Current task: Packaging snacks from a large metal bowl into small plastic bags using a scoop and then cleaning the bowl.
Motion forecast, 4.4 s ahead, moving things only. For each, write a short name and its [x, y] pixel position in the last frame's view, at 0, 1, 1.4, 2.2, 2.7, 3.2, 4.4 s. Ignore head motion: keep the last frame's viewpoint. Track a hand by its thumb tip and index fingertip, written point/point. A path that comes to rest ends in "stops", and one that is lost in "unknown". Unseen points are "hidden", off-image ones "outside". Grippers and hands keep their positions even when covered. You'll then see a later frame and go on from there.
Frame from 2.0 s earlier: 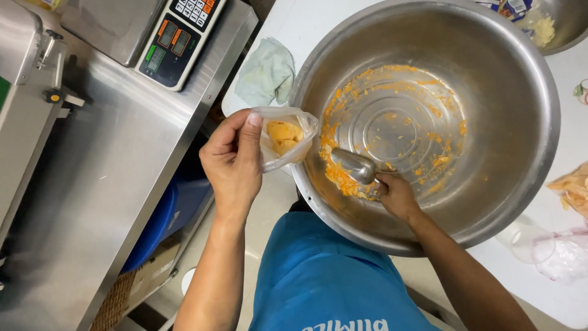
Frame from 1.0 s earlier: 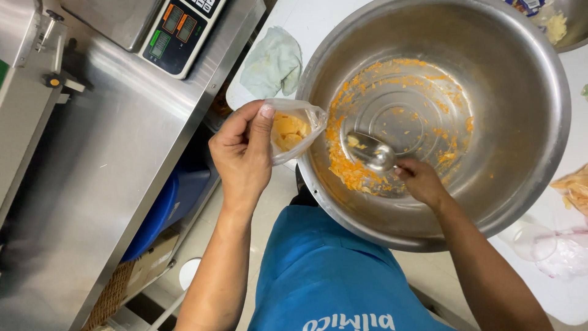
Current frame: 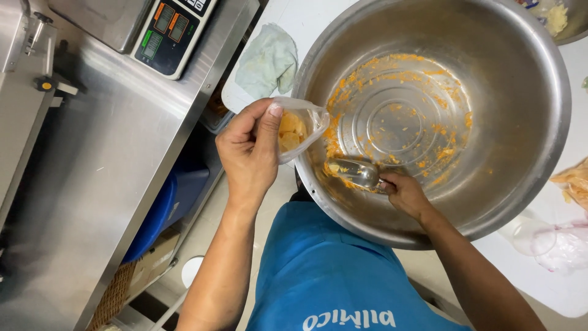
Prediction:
small clear plastic bag of orange chips: [296, 130] [299, 129] [304, 127] [307, 129] [309, 131] [312, 133] [365, 121]
metal scoop: [356, 173] [358, 170] [358, 178] [374, 165] [378, 173] [374, 179] [506, 129]
left hand: [280, 103]/[281, 96] [281, 102]/[284, 96] [285, 101]/[287, 94] [291, 104]/[293, 96] [291, 106]/[293, 99] [297, 109]/[300, 103] [356, 106]/[364, 99]
right hand: [382, 183]/[377, 174] [381, 182]/[375, 174] [383, 191]/[378, 185] [400, 179]/[397, 171] [404, 181]/[399, 173] [401, 188]/[396, 182] [557, 180]/[562, 159]

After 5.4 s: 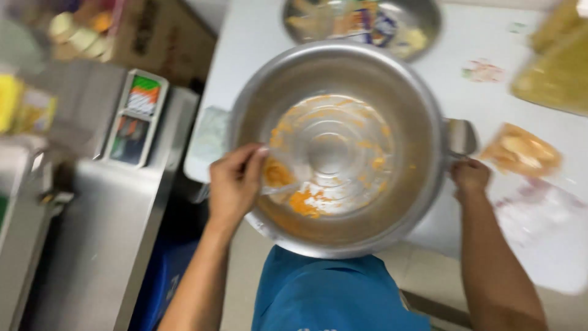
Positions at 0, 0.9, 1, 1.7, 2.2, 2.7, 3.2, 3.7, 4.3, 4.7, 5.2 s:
small clear plastic bag of orange chips: [278, 176] [299, 203] [276, 195] [257, 239] [287, 269] [334, 272] [390, 272] [458, 261] [391, 289] outside [401, 317]
left hand: [264, 149]/[266, 147] [290, 186]/[298, 177] [273, 213]/[253, 155] [249, 235]/[258, 245] [273, 280]/[276, 265] [342, 284]/[340, 272] [402, 294]/[411, 293] [459, 232]/[470, 232] [393, 288]/[394, 287] outside [402, 323]/[406, 307]
right hand: [461, 159]/[460, 160] [296, 190]/[292, 179] [278, 198]/[277, 188] [327, 228]/[325, 216] [299, 284]/[309, 298] [366, 299]/[359, 285] [437, 300]/[429, 287] [400, 216]/[399, 225] [433, 268]/[417, 252] [412, 315]/[444, 286] [409, 293]/[441, 304]

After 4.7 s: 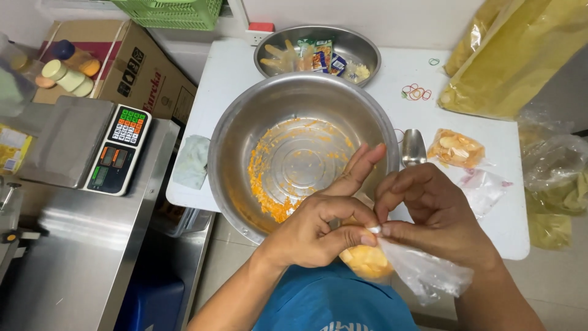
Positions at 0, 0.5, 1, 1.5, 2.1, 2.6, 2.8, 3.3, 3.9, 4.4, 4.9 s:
small clear plastic bag of orange chips: [375, 255] [374, 235] [367, 223] [380, 221] [442, 215] [483, 177] [502, 132] [476, 130] stops
metal scoop: [413, 149] [413, 149] [413, 149] [413, 149] [413, 149] [413, 149] [413, 149] [413, 149] [415, 136] [422, 121] [422, 121]
small translucent plastic cup: [430, 205] [430, 205] [430, 205] [430, 205] [430, 205] [430, 205] [430, 205] [430, 205] [430, 205] [430, 205] [523, 156]
left hand: [376, 235]/[381, 234] [373, 217]/[375, 212] [374, 207]/[371, 203] [394, 215]/[393, 200] [431, 200]/[455, 193] [450, 185]/[455, 176] [382, 203]/[384, 198] [295, 258]/[294, 254] [298, 267]/[295, 265] [293, 298]/[290, 301] [283, 292]/[278, 297]
right hand: [383, 229]/[399, 193] [379, 219]/[403, 219] [384, 211]/[399, 199] [401, 208]/[405, 194] [478, 197]/[483, 183] [512, 162]/[506, 164] [523, 132]/[522, 138] [489, 158]/[497, 155] [409, 160]/[413, 166] [436, 174]/[438, 171] [528, 169]/[529, 170]

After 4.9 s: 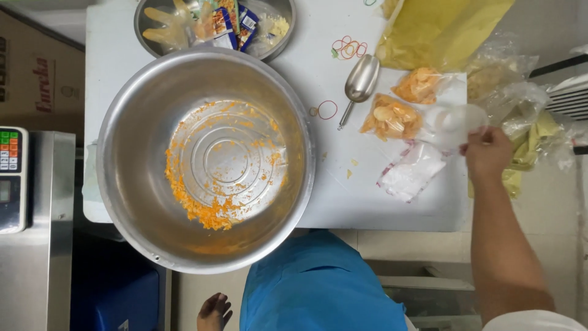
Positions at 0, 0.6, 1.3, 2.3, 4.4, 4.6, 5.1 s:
large round steel bowl: [207, 160] [207, 160] [109, 207] [24, 203] hidden hidden outside
small translucent plastic cup: [459, 124] [431, 119] [431, 119] hidden hidden hidden hidden
orange-stained clear plastic glove: [172, 26] [172, 26] [172, 26] [172, 26] [219, 49] [254, 60] [160, 124]
left hand: [224, 294]/[222, 296] [194, 295]/[204, 288] outside outside unknown
right hand: [470, 134]/[470, 135] [439, 145]/[450, 140] [278, 199]/[280, 212] [201, 216]/[204, 241] [228, 44]/[229, 35] [273, 52]/[275, 46] [192, 130]/[193, 128]

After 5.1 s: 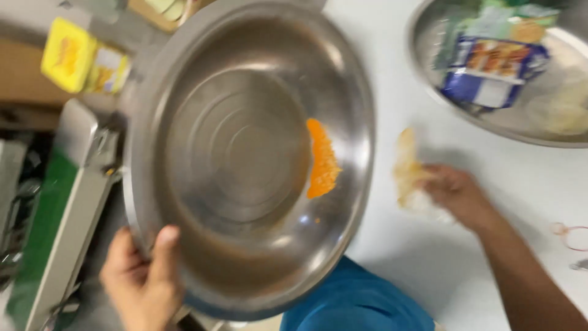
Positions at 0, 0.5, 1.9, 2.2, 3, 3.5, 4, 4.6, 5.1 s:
large round steel bowl: [250, 158] [226, 181] [230, 199] [225, 193] [223, 195] [229, 198] [229, 196] [234, 198] [246, 194]
orange-stained clear plastic glove: [413, 177] [281, 202] [244, 176] [247, 187] [199, 199] [201, 198] [220, 226] [209, 206] [234, 175]
left hand: [168, 229]/[162, 247] [178, 230]/[123, 226] [195, 246]/[182, 235] [189, 245]/[168, 234] [218, 249]/[195, 237] [196, 249]/[204, 243] [196, 245]/[206, 236] [221, 246]/[214, 241] [218, 247]/[225, 237]
right hand: [422, 182]/[417, 175] [309, 192]/[307, 171] [261, 185]/[259, 172] [355, 138]/[350, 126] [219, 245]/[210, 242] [238, 207]/[235, 180] [247, 225]/[244, 231] [225, 201]/[203, 203] [249, 146]/[223, 136]

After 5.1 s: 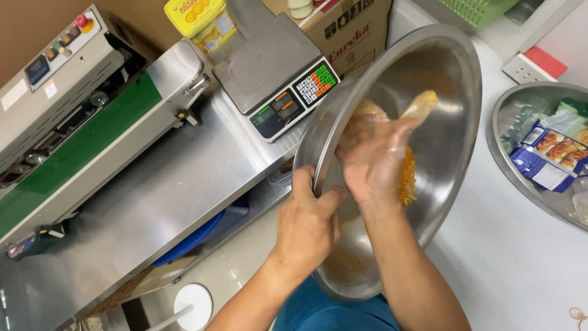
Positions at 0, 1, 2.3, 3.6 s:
large round steel bowl: [388, 161] [396, 157] [389, 156] [395, 149]
orange-stained clear plastic glove: [381, 143] [374, 138] [333, 155] [318, 233]
left hand: [337, 199]/[343, 193] [345, 188]/[352, 184] [299, 199]/[290, 202] [300, 195]/[288, 196]
right hand: [407, 123]/[372, 111] [402, 117]/[382, 102] [369, 115]/[392, 107] [312, 225]/[312, 205]

